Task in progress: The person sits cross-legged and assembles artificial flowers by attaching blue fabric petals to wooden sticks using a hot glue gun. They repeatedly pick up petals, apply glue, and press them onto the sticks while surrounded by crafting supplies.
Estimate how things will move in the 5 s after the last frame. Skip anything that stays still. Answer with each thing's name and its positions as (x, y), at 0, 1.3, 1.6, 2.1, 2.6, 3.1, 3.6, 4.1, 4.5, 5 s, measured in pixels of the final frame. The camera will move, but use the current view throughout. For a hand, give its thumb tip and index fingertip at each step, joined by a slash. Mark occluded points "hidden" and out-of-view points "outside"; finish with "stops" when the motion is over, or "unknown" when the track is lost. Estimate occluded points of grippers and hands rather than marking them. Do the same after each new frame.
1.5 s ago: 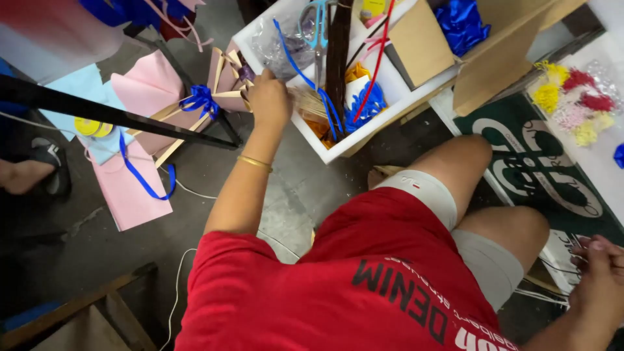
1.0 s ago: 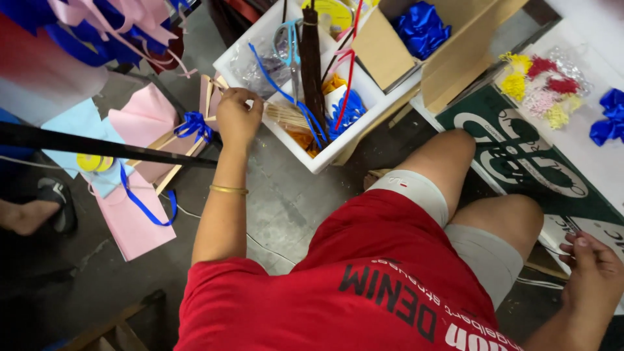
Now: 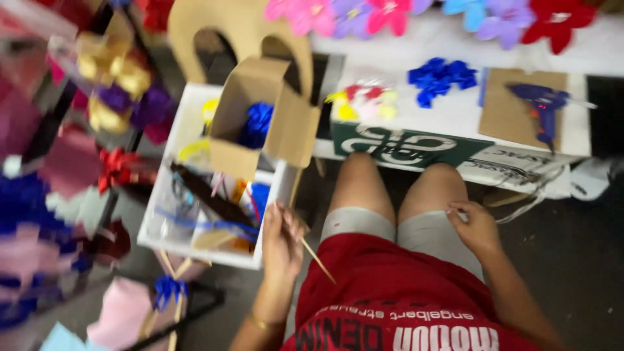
wooden stick: (310, 251) (342, 181) (355, 186) (364, 188) (364, 191) (356, 177) (360, 163) (364, 170) stops
blue satin petal: hidden (370, 188) (377, 195) (382, 199) (386, 193) (384, 179) (393, 169) (399, 171) stops
blue hot glue gun: (541, 100) (541, 100) (541, 100) (541, 100) (541, 100) (534, 103) (537, 143) (460, 209) (459, 208) (455, 211)
left hand: (275, 206)/(280, 209) (360, 193)/(358, 180) (375, 198)/(376, 198) (376, 197)/(370, 209) (379, 188)/(379, 198) (373, 176)/(373, 180) (376, 165)/(374, 185) (382, 171)/(385, 179) stops
right hand: (448, 211)/(450, 204) (379, 188)/(377, 178) (380, 198)/(381, 207) (377, 203)/(395, 215) (387, 195)/(386, 203) (530, 120)/(559, 115) (520, 154)/(516, 146) (448, 227)/(451, 214) (447, 225)/(452, 215) (443, 230)/(454, 213)

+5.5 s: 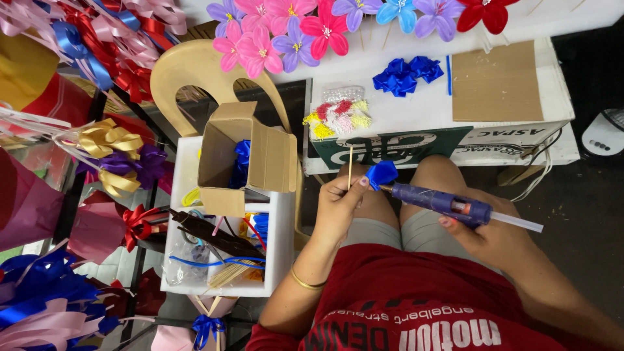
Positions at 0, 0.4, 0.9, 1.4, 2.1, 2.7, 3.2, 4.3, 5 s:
wooden stick: (349, 181) (348, 181) (341, 185) (353, 184) (421, 171) (404, 202) (405, 200) (408, 224) (410, 222)
blue satin petal: (381, 174) (378, 174) (373, 177) (386, 178) (413, 203) (402, 180) (400, 180) (395, 210) (394, 209)
blue hot glue gun: (448, 204) (448, 202) (520, 89) (506, 79) (512, 81) stops
left hand: (365, 179)/(373, 187) (364, 180)/(371, 189) (356, 180)/(362, 192) (368, 180)/(375, 191) (395, 203)/(400, 207) (383, 186)/(390, 185) (385, 189)/(392, 188) (402, 231)/(390, 229) (399, 223)/(395, 226)
right hand: (444, 225)/(450, 205) (445, 223)/(452, 204) (514, 101)/(519, 94) (500, 97)/(531, 87) (437, 165)/(430, 173) (403, 207)/(405, 204) (405, 203)/(406, 200) (412, 221)/(411, 230) (412, 217)/(414, 227)

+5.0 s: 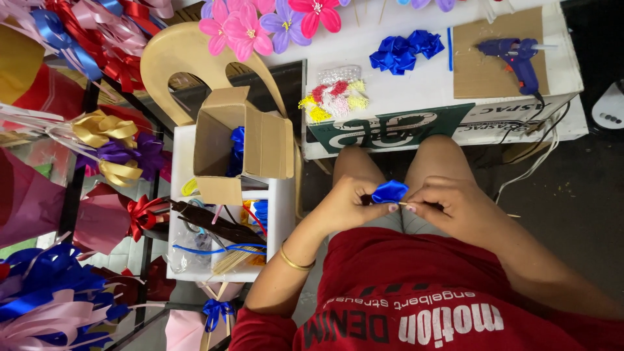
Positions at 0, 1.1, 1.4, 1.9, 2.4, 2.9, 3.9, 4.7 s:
blue satin petal: (390, 192) (393, 191) (392, 191) (393, 189) (393, 188) (394, 187) (399, 182) (398, 180)
left hand: (395, 207)/(392, 210) (401, 205)/(398, 207) (403, 204)/(396, 208) (404, 204)/(397, 208) (405, 203)/(395, 209) (407, 201)/(401, 206) (401, 197)/(402, 198) (401, 196)/(399, 200)
right hand: (409, 200)/(411, 210) (414, 202)/(411, 212) (415, 201)/(414, 213) (416, 201)/(413, 211) (415, 202)/(412, 210) (416, 198)/(416, 210) (420, 195)/(419, 205) (420, 195)/(422, 205)

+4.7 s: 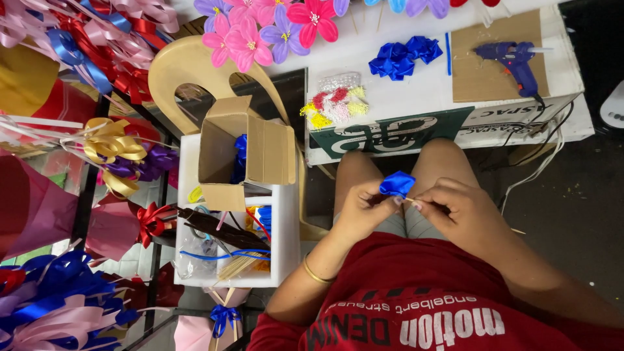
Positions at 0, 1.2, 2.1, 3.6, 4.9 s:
wooden stick: (410, 200) (406, 199) (404, 196) (399, 204) (362, 224)
blue satin petal: (397, 184) (393, 182) (394, 180) (397, 170) (377, 160)
blue hot glue gun: (510, 55) (510, 55) (510, 55) (510, 55) (451, 185)
left hand: (400, 200)/(398, 204) (390, 193)/(393, 194) (390, 190)/(393, 191) (385, 182)/(390, 176) (367, 182)/(371, 168)
right hand: (418, 199)/(421, 209) (412, 199)/(412, 202) (412, 198)/(408, 199) (394, 210)/(392, 212) (446, 200)/(448, 176)

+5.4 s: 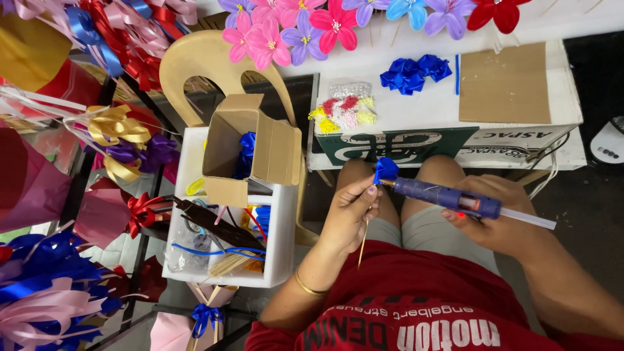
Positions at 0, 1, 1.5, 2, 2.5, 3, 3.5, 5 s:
wooden stick: (366, 230) (362, 226) (362, 229) (371, 229) (367, 227) hidden hidden (381, 232)
blue satin petal: (386, 171) (377, 167) (387, 174) (400, 180) (400, 186) (401, 189) (403, 189) (405, 199)
blue hot glue gun: (452, 199) (506, 132) (521, 76) stops
left hand: (375, 191)/(379, 176) (364, 184)/(368, 172) (371, 190)/(374, 179) (384, 194)/(389, 184) (385, 199)/(387, 189) (393, 202)/(391, 189) (392, 201)/(391, 190) (391, 207)/(397, 212)
right hand: (443, 215)/(454, 197) (495, 146)/(502, 140) (511, 83)/(522, 85) (430, 176)/(417, 183) (411, 190)/(407, 201) (405, 191)/(398, 202) (410, 192)/(403, 202) (392, 218)/(397, 208)

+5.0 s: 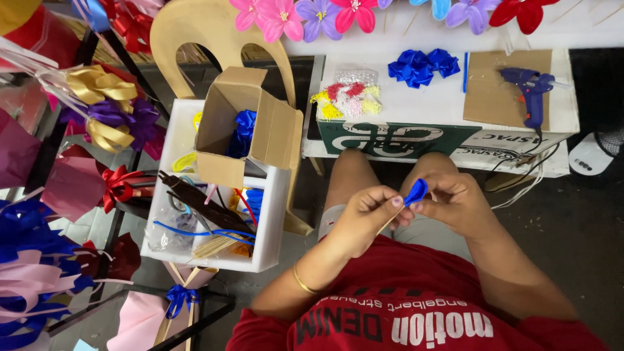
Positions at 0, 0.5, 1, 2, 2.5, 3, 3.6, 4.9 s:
wooden stick: (388, 223) hidden hidden hidden (402, 214) stops
blue satin petal: (416, 192) (416, 202) (412, 191) (409, 178) (417, 189) (422, 190) (413, 195) (424, 198)
left hand: (401, 199)/(405, 204) (404, 207)/(404, 209) (403, 196)/(404, 199) (401, 195)/(404, 193) (402, 203)/(402, 177) (386, 174)/(390, 198) (419, 204)/(419, 188) (402, 224)/(405, 220)
right hand: (402, 211)/(409, 201) (404, 215)/(409, 209) (396, 205)/(401, 201) (395, 186)/(397, 189) (404, 196)/(413, 203) (409, 197)/(418, 208) (403, 204)/(417, 214) (413, 202)/(419, 212)

